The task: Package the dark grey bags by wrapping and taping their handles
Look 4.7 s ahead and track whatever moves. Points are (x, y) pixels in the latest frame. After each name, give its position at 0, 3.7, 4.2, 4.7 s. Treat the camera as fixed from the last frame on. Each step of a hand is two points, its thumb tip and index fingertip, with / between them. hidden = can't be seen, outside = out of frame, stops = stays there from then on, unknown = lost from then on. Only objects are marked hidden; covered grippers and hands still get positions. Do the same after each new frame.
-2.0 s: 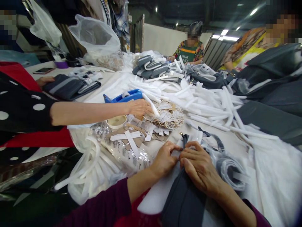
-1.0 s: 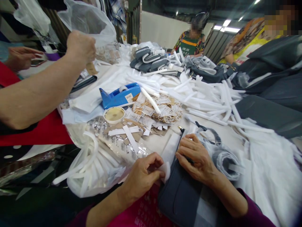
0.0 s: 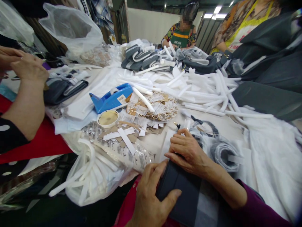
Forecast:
dark grey bag with foam band: (193, 186) (152, 41) stops
dark grey bag with wrapped handles: (201, 61) (201, 61) (194, 60) (198, 54)
left hand: (175, 192)/(168, 164) (157, 36)/(156, 34) unknown
right hand: (166, 154)/(175, 159) (174, 45)/(177, 35) (206, 53)/(207, 56) (211, 52)/(212, 54)

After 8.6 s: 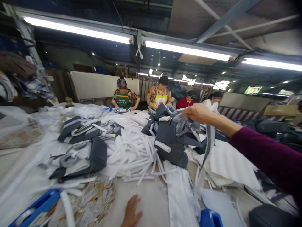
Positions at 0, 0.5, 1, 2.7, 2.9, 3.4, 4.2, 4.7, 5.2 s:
dark grey bag with gold zipper: (171, 142) outside outside (152, 197) (152, 197) (152, 197) outside outside outside
white foam sheet: (231, 161) (231, 161) (231, 161) (231, 161) (231, 161) (234, 160) (170, 160) outside outside
right hand: (186, 116)/(186, 115) (166, 170)/(164, 171) (136, 172)/(129, 171) unknown

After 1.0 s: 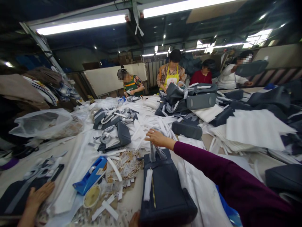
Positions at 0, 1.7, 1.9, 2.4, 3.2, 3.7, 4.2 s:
dark grey bag with gold zipper: (164, 189) (168, 158) (168, 158) (168, 158) (167, 189) (171, 211) (171, 210)
white foam sheet: (255, 128) (255, 128) (255, 128) (254, 127) (181, 130) (163, 177) (162, 178)

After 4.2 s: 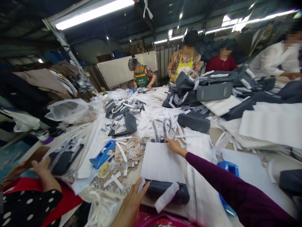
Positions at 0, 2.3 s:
white foam sheet: (162, 163) (168, 156)
left hand: (130, 208)/(148, 184) (156, 152)/(161, 151)
right hand: (171, 146)/(165, 143) (166, 169)/(162, 172)

